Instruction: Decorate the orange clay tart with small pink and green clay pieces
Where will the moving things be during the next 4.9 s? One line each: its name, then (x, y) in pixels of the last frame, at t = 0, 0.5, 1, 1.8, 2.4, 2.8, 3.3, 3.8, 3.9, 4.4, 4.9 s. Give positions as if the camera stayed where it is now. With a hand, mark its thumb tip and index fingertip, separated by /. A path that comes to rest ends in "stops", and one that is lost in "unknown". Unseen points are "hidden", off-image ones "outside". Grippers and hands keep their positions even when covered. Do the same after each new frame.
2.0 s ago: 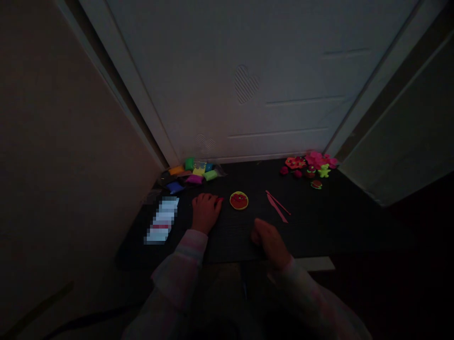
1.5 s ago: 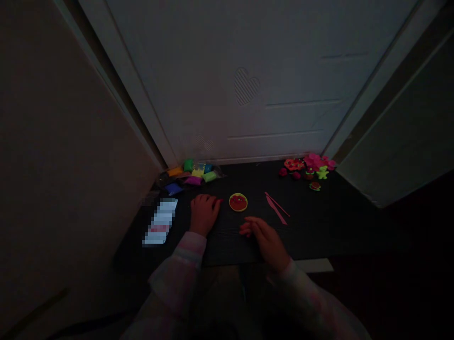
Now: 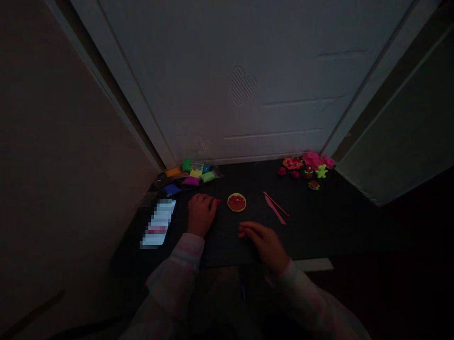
tiny pink clay piece: (241, 225) (242, 227) (242, 230) (242, 234) (241, 234) (240, 232) (239, 229) (242, 233) (242, 234) hidden hidden
right hand: (244, 228)/(240, 228) (241, 231)/(241, 231) (245, 229)/(244, 238) (240, 234)/(245, 235) (238, 236)/(242, 236) (248, 226)/(249, 241) (243, 232)/(238, 232) (245, 228)/(244, 235) (240, 233)/(246, 238) (246, 227)/(240, 232) (242, 236)/(254, 243)

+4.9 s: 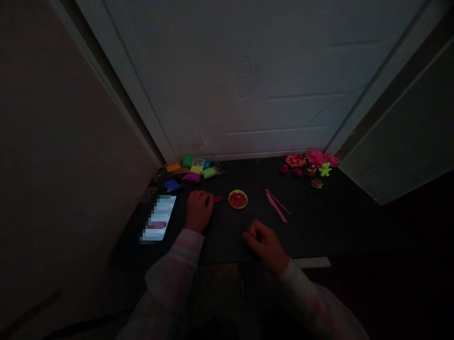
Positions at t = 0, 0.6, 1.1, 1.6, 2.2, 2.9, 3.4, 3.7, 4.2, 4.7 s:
left hand: (214, 196)/(212, 191) (213, 195)/(214, 194) (237, 223)/(242, 220) (237, 224)/(243, 225) (237, 225)/(242, 226) (237, 225)/(242, 225) (237, 224)/(242, 225) (237, 224)/(241, 227) (236, 224)/(241, 226) (243, 226)/(247, 226)
right hand: (243, 233)/(255, 240) (243, 229)/(242, 233) (245, 225)/(245, 219) (245, 225)/(247, 234) (245, 225)/(242, 224) (240, 231)/(246, 232) (245, 225)/(245, 234) (241, 231)/(242, 231) (242, 228)/(243, 230) (243, 229)/(237, 221)

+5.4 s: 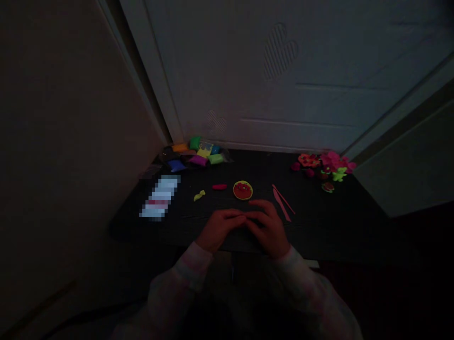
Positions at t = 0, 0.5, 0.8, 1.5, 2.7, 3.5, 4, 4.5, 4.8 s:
left hand: (247, 218)/(249, 218) (246, 217)/(248, 219) (245, 215)/(246, 216) (243, 214)/(244, 216) (220, 197)/(241, 198) unknown
right hand: (247, 219)/(243, 217) (248, 220)/(244, 217) (247, 219)/(244, 215) (247, 218)/(243, 215) (238, 237)/(228, 219) unknown

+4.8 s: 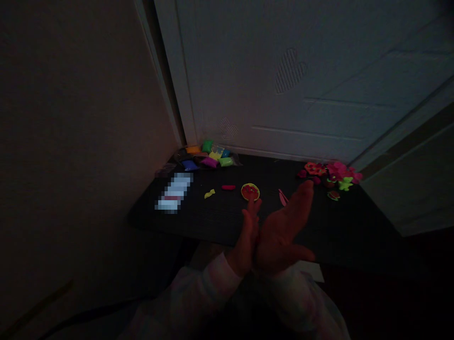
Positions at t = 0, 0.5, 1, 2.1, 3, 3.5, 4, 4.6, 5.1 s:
left hand: (242, 209)/(254, 195) (243, 211)/(256, 193) (245, 214)/(259, 196) (244, 209)/(259, 199) (231, 207)/(253, 206) (212, 199)/(230, 197) stops

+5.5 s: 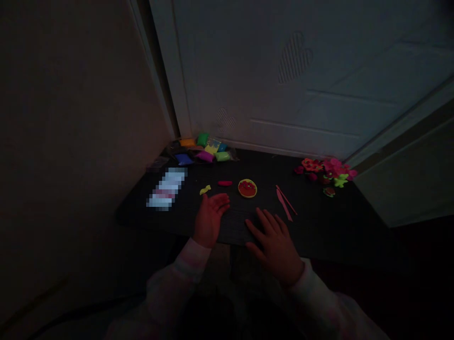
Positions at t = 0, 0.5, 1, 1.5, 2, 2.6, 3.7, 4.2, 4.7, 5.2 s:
right hand: (251, 238)/(248, 219) (250, 238)/(248, 218) (251, 235)/(250, 215) (250, 234)/(248, 214) (251, 233)/(249, 213) (250, 233)/(247, 214) (251, 227)/(251, 208) stops

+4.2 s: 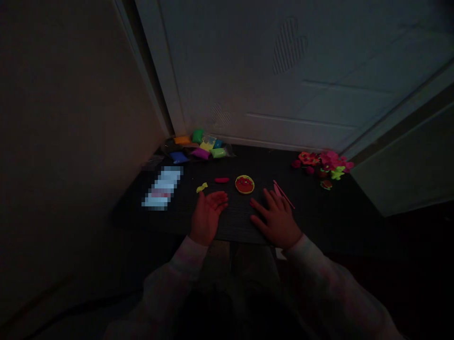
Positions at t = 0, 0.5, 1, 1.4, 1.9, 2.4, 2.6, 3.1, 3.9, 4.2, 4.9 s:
tiny pink clay piece: hidden hidden hidden hidden hidden hidden hidden (240, 209) (247, 214) (249, 213) (251, 210)
left hand: (201, 191)/(221, 193) (202, 190)/(222, 193) (202, 191)/(222, 193) (201, 191)/(222, 193) (200, 191)/(221, 192) (200, 191)/(221, 192) (200, 191)/(221, 192) (203, 190)/(212, 200) (189, 191)/(187, 206) (220, 208)/(217, 198) (228, 224)/(230, 204)
right hand: (249, 223)/(248, 204) (248, 223)/(247, 204) (247, 222)/(247, 203) (246, 223)/(245, 204) (245, 225)/(243, 205) (242, 224)/(240, 204) (241, 224)/(239, 204) (240, 229)/(236, 208) (247, 214)/(248, 216) (250, 225)/(249, 211) (252, 232)/(248, 211)

